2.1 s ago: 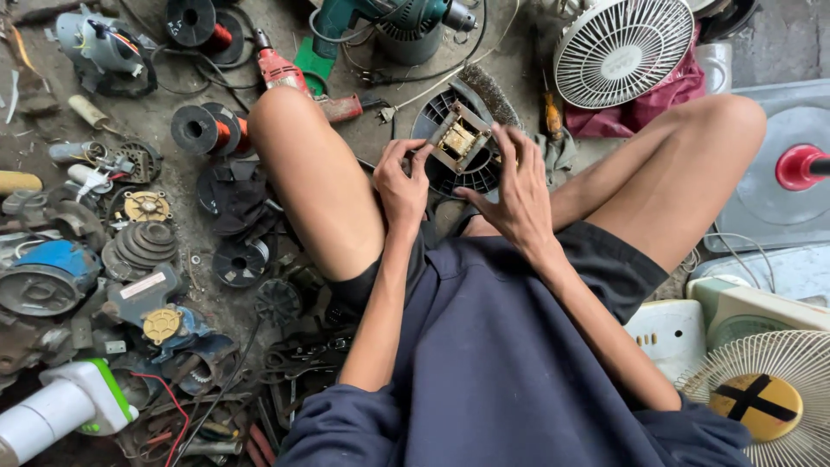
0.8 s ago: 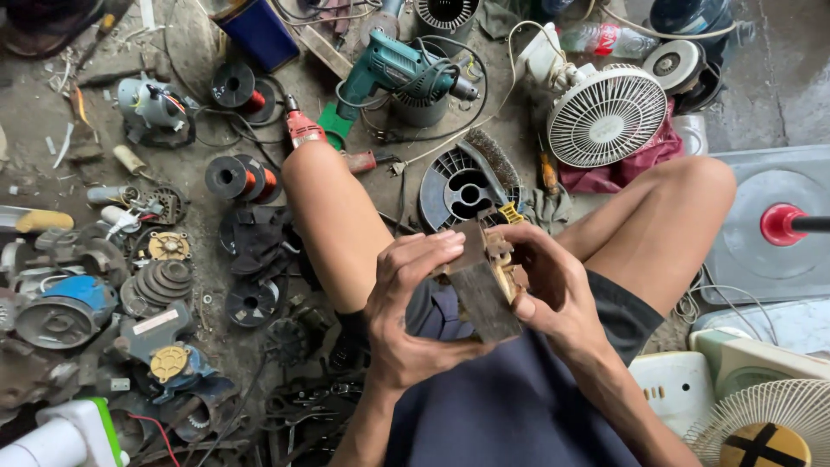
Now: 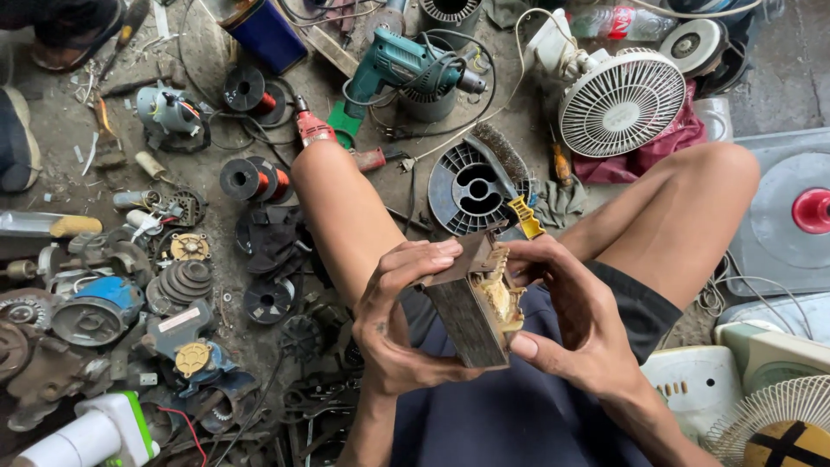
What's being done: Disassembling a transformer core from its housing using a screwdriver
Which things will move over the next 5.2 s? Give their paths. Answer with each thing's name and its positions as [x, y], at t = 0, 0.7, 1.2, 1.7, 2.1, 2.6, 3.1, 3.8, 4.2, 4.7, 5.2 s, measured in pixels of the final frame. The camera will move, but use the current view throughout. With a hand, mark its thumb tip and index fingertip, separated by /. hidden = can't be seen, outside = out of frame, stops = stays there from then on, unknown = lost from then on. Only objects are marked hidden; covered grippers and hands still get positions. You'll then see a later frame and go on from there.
small metal transformer: [476, 301] [476, 309] [474, 313] [487, 322] [498, 334] [514, 333] [515, 319] [495, 319] [491, 308] [470, 270] [493, 259]
left hand: [498, 348]/[446, 262] [501, 366]/[449, 270] [498, 366]/[445, 272] [514, 367]/[473, 340] [499, 373]/[491, 365] [500, 368]/[465, 370] [501, 355]/[466, 366] [516, 372]/[444, 337] [513, 369]/[425, 283] [474, 301]/[432, 250] [485, 281]/[462, 233]
right hand: [513, 342]/[503, 254] [510, 358]/[507, 262] [509, 366]/[505, 267] [521, 364]/[510, 271] [529, 373]/[520, 276] [536, 370]/[535, 273] [550, 362]/[534, 264] [528, 373]/[506, 264] [527, 354]/[508, 266] [471, 335]/[490, 260] [480, 303]/[504, 234]

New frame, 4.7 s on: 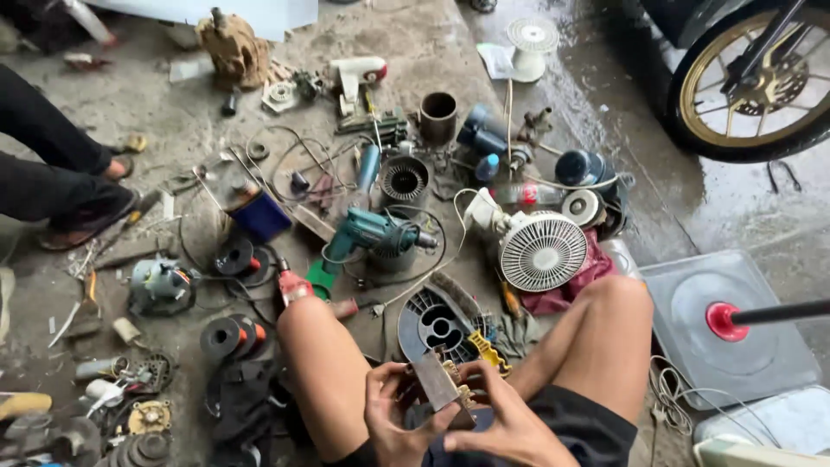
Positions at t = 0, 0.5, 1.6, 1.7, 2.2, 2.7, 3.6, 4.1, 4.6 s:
small metal transformer: [441, 385] [460, 375] [440, 326] [441, 325] [449, 333] stops
wire brush with yellow handle: [467, 324] [467, 324] [467, 324] [467, 324] [469, 313] [476, 303] [503, 317] [514, 314] [491, 341]
left hand: [449, 417]/[406, 371] [456, 396]/[430, 354] [410, 349]/[408, 330] [410, 349]/[408, 329] [447, 360]/[437, 299] [450, 352]/[433, 310] [452, 351]/[444, 312] [467, 335]/[430, 318] [474, 352]/[433, 324]
right hand: [449, 449]/[457, 374] [455, 421]/[467, 351] [440, 354]/[439, 304] [440, 356]/[439, 304] [474, 338]/[496, 318] [493, 330]/[502, 321] [519, 338]/[521, 349] [524, 342]/[526, 349] [505, 371]/[514, 375]

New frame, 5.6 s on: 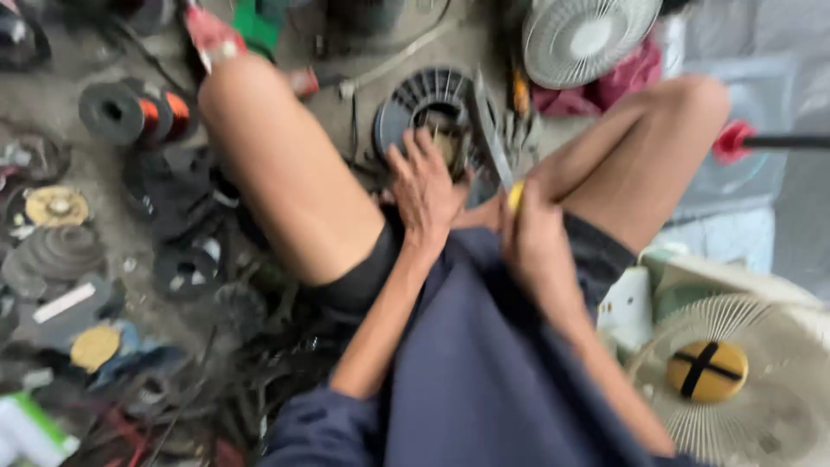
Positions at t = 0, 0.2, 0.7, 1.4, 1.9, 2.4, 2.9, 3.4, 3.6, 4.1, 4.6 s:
small metal transformer: [442, 143] [439, 140] [440, 148] [445, 155] [444, 149] [441, 148] [439, 147] [440, 146] [446, 135] [458, 149] [459, 140]
wire brush with yellow handle: [497, 153] [482, 115] [485, 168] [500, 157] [501, 152] [491, 149] [491, 147] [524, 131] [505, 143] [514, 161] [528, 148]
left hand: [464, 173]/[421, 141] [463, 165]/[419, 134] [464, 177]/[419, 145] [447, 149]/[419, 146] [450, 149]/[414, 138] [475, 168]/[421, 131] [467, 164]/[421, 132] [455, 170]/[417, 126] [467, 157]/[426, 117] [479, 164]/[446, 120] [475, 154]/[450, 109]
right hand: [488, 192]/[502, 204] [483, 163]/[497, 174] [489, 200]/[504, 190] [506, 199]/[518, 219] [509, 197]/[522, 218] [500, 194]/[514, 212] [501, 187]/[518, 204] [528, 175]/[539, 199] [512, 193]/[525, 198] [522, 209]/[529, 211] [536, 196]/[541, 200]

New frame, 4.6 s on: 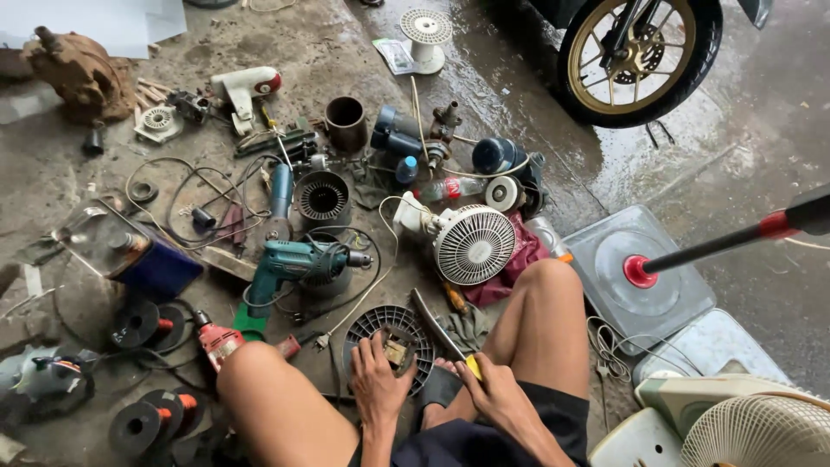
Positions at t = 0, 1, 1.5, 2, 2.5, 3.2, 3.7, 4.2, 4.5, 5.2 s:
small metal transformer: [394, 352] [372, 352] [374, 346] [371, 344] [371, 342] [371, 344] [366, 352] [370, 348] stops
wire brush with yellow handle: [445, 337] [436, 349] [403, 343] [378, 305] [397, 317] [392, 309] [410, 315] [407, 333] [403, 337] [413, 339]
left hand: [412, 357]/[379, 334] [396, 353]/[355, 342] [397, 350]/[353, 338] [394, 351]/[350, 339] [394, 354]/[350, 341] [390, 352]/[349, 344] [377, 348]/[349, 345] [347, 348]/[350, 335] [346, 354]/[342, 337] [398, 357]/[349, 346]
right hand: [461, 370]/[470, 371] [451, 383]/[464, 383] [416, 370]/[433, 380] [392, 333]/[411, 341] [404, 357]/[421, 360] [404, 352]/[419, 353] [418, 344]/[435, 360] [420, 363]/[434, 383] [416, 366]/[433, 381] [428, 368]/[446, 385]

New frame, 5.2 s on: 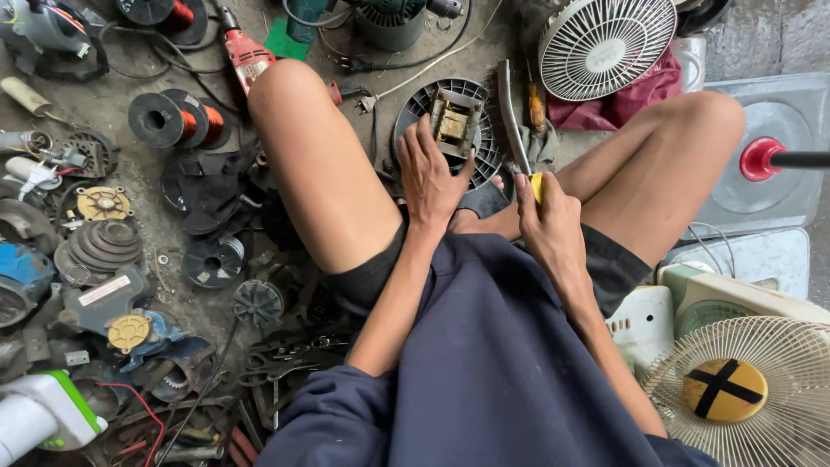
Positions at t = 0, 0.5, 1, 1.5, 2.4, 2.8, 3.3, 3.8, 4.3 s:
small metal transformer: [454, 123] [453, 114] [446, 122] [449, 121] [449, 122] [446, 114] [445, 105] [440, 116] [452, 114]
wire brush with yellow handle: [516, 137] [511, 119] [487, 118] [481, 80] [489, 109] [480, 93] [484, 56] [496, 106] [502, 104]
left hand: [476, 151]/[429, 114] [471, 153]/[429, 115] [476, 151]/[426, 123] [471, 148]/[431, 117] [461, 133]/[427, 99] [466, 136]/[427, 102] [469, 146]/[426, 102] [465, 145]/[423, 107] [472, 142]/[429, 100]
right hand: [520, 177]/[528, 203] [503, 158]/[519, 171] [493, 163]/[507, 174] [486, 125]/[503, 139] [490, 150]/[504, 152] [483, 135]/[495, 138] [480, 101]/[496, 104] [487, 149]/[504, 153] [491, 134]/[506, 151]

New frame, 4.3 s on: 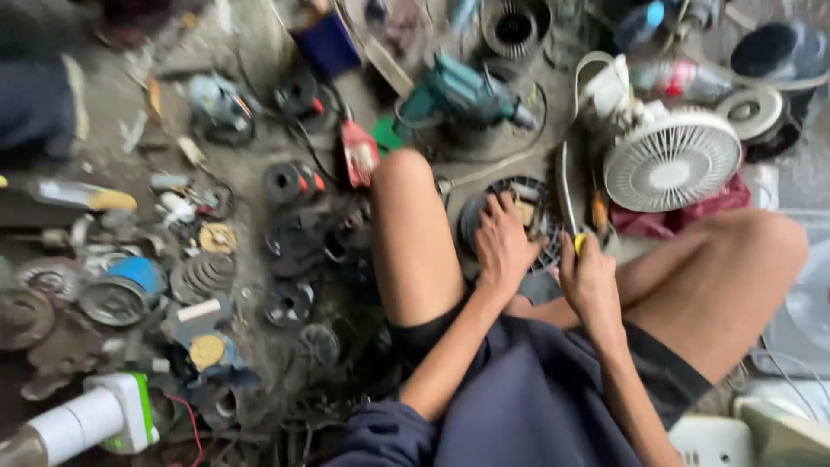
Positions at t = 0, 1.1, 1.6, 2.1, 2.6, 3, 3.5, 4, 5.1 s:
wire brush with yellow handle: [569, 208] [557, 224] [541, 177] [547, 168] [560, 213] [578, 223] [579, 167] [579, 176] [560, 191]
right hand: [559, 231]/[572, 247] [552, 249]/[569, 259] [538, 221]/[555, 232] [547, 211]/[568, 210] [554, 241]/[572, 251] [578, 250]/[592, 267] [578, 197]/[594, 214] [579, 213]/[597, 231] [557, 238]/[574, 241]

